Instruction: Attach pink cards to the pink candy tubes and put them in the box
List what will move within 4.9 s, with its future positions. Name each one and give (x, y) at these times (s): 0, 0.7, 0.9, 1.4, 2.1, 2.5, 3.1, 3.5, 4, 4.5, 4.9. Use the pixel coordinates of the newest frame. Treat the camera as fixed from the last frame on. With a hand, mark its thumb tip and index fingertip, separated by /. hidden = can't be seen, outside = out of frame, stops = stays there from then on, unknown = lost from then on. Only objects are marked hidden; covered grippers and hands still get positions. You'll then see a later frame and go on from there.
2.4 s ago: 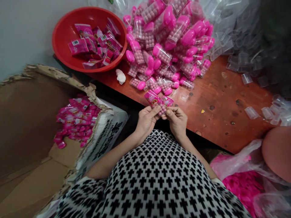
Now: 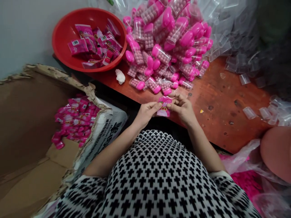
pink-capped candy tube: (164, 87) (169, 87) (166, 107) (162, 111) (160, 110) (161, 110) (159, 104) (121, 94) hidden hidden hidden
pink printed card sleeve: (164, 107) (147, 101) (147, 97) (150, 97) (154, 94) (158, 95) (157, 97) (116, 92) hidden hidden hidden
pink printed card sleeve: hidden hidden hidden hidden hidden hidden hidden hidden hidden (170, 100) (162, 109)
left hand: (164, 104)/(164, 105) (150, 98)/(148, 103) (148, 94)/(146, 97) (152, 94)/(150, 98) (160, 98)/(157, 102) (164, 102)/(161, 108) (162, 103)/(161, 107) (125, 98)/(134, 99) (166, 106)/(168, 102) (167, 105)/(166, 99) (165, 107)/(163, 109)
right hand: (166, 104)/(169, 97) (169, 89)/(166, 82) (165, 107)/(167, 103) (160, 111)/(165, 107) (157, 112)/(162, 109) (159, 111)/(163, 110) (161, 113)/(165, 108) (160, 109)/(165, 108) (175, 103)/(177, 106) (170, 101)/(175, 96) (164, 96)/(164, 90)

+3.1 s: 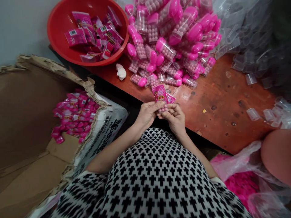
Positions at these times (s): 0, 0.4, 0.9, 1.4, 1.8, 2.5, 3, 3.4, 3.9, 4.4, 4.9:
pink-capped candy tube: (161, 103) (122, 91) hidden hidden hidden hidden hidden hidden hidden hidden hidden
pink printed card sleeve: (160, 94) (116, 89) hidden hidden hidden hidden hidden hidden hidden hidden hidden
pink-capped candy tube: (174, 81) (174, 81) (174, 81) (174, 81) (174, 81) (191, 98) (186, 98) (161, 110) (161, 108) (161, 108) (161, 104)
pink printed card sleeve: hidden hidden hidden (172, 99) (164, 108) (154, 99) (149, 99) (150, 97) (153, 92) (159, 92) (159, 93)
left hand: (165, 102)/(163, 106) (126, 96)/(136, 96) (168, 104)/(170, 100) (169, 103)/(169, 97) (168, 106)/(165, 108) (154, 94)/(151, 99) (148, 92)/(146, 96) (148, 92)/(148, 96) (160, 95)/(156, 96) (163, 98)/(158, 105) (165, 101)/(162, 105)
right hand: (163, 112)/(167, 107) (163, 108)/(168, 106) (179, 102)/(180, 105) (173, 100)/(178, 94) (166, 94)/(166, 88) (187, 98)/(197, 96) (180, 100)/(184, 97) (159, 113)/(162, 108) (159, 111)/(162, 107) (159, 112)/(161, 110) (161, 109)/(163, 107)

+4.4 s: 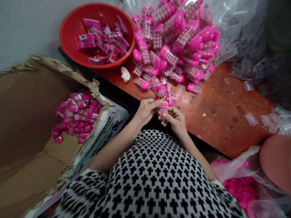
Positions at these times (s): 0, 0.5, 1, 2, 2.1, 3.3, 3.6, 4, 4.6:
pink-capped candy tube: (194, 88) (194, 88) (194, 88) (194, 88) (194, 88) (187, 99) (172, 111) (167, 111) (169, 109)
pink printed card sleeve: hidden hidden hidden (171, 101) (171, 101) (158, 101) (159, 98) (158, 97) (161, 93)
left hand: (165, 101)/(161, 107) (168, 103)/(164, 107) (168, 106)/(165, 110) (169, 106)/(169, 101) (168, 105)/(168, 102) (161, 95)/(157, 99) (159, 91)/(158, 95) (158, 91)/(158, 96) (170, 97)/(165, 102)
right hand: (162, 114)/(163, 112) (163, 111)/(165, 110) (166, 111)/(168, 110) (180, 105)/(180, 107) (180, 104)/(180, 106) (187, 100)/(184, 101) (171, 114)/(169, 113) (168, 113)/(167, 112) (167, 112)/(167, 110)

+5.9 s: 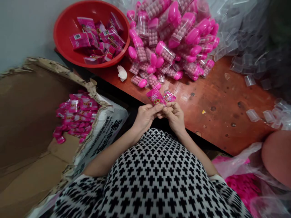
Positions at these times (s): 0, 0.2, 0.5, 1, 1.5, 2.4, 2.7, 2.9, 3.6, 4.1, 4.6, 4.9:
pink-capped candy tube: (159, 104) (87, 91) hidden hidden hidden hidden hidden hidden hidden hidden hidden hidden
pink printed card sleeve: (155, 97) (81, 91) hidden hidden hidden hidden hidden hidden hidden hidden hidden hidden
pink-capped candy tube: hidden hidden (191, 70) (191, 70) (191, 70) (192, 95) (193, 96) (169, 106) (163, 106) (161, 104) stops
pink printed card sleeve: hidden hidden (169, 99) (170, 98) (166, 105) (157, 101) (155, 98) (154, 97) (154, 91) (159, 91) (157, 92) (158, 97)
left hand: (163, 104)/(158, 109) (95, 96)/(119, 88) (166, 105)/(166, 97) (168, 99)/(170, 98) (171, 104)/(167, 104) (159, 94)/(156, 97) (153, 92)/(152, 95) (151, 92)/(150, 94) (162, 93)/(158, 98) (164, 97)/(161, 102) (163, 99)/(160, 104) (166, 106)/(161, 110)
right hand: (164, 108)/(166, 106) (173, 103)/(173, 103) (180, 103)/(179, 105) (175, 99)/(180, 94) (174, 93)/(176, 89) (185, 97)/(196, 95) (189, 99)/(189, 98) (171, 109)/(171, 105) (162, 110)/(163, 106) (162, 110)/(162, 107) (162, 112)/(165, 104) (162, 108)/(167, 106)

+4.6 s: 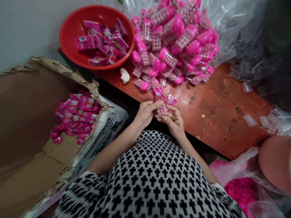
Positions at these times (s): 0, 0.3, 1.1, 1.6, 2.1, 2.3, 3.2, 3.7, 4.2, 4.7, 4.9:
pink-capped candy tube: hidden hidden (197, 78) (197, 78) (200, 77) (200, 84) (164, 110) (164, 109) (164, 111) (160, 114) (161, 112)
pink printed card sleeve: hidden hidden (170, 101) (169, 102) (162, 102) (158, 101) (158, 93) (161, 93) (161, 96) (156, 96) (155, 95)
left hand: (166, 102)/(162, 107) (168, 109)/(163, 113) (168, 104)/(170, 102) (171, 103)/(169, 100) (167, 101)/(164, 104) (161, 98)/(160, 100) (163, 93)/(159, 101) (167, 99)/(162, 105) (170, 103)/(165, 109) (165, 105)/(163, 107) (162, 98)/(158, 102)
right hand: (163, 115)/(166, 107) (164, 111)/(168, 108) (180, 104)/(180, 106) (173, 101)/(177, 94) (196, 75)/(206, 74) (198, 79)/(204, 77) (161, 112)/(164, 110) (162, 112)/(163, 110) (163, 112)/(163, 113) (158, 116)/(159, 116) (159, 115)/(160, 115)

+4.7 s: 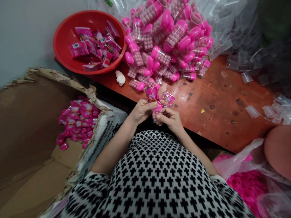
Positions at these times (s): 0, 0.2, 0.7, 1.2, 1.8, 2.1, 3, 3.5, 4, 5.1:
pink-capped candy tube: (157, 113) (158, 112) (174, 108) (181, 106) (189, 103) (171, 112) (166, 113) (170, 123) (165, 130) (128, 110)
pink printed card sleeve: (153, 96) (152, 95) (150, 96) (167, 106) (158, 102) (158, 100) (159, 95) (163, 102) (156, 109) (128, 103)
left hand: (161, 104)/(160, 105) (158, 97)/(155, 101) (153, 94)/(152, 98) (170, 104)/(168, 107) (157, 95)/(156, 99) (153, 94)/(153, 96) (168, 104)/(162, 108) (178, 118)/(169, 120) (173, 129)/(168, 128) (130, 111)/(135, 117)
right hand: (156, 115)/(157, 115) (157, 114)/(158, 114) (173, 109)/(174, 113) (166, 101)/(168, 92) (186, 108)/(188, 107) (169, 115)/(169, 116) (162, 114)/(161, 114) (168, 123)/(165, 123) (163, 133)/(161, 130) (129, 111)/(142, 106)

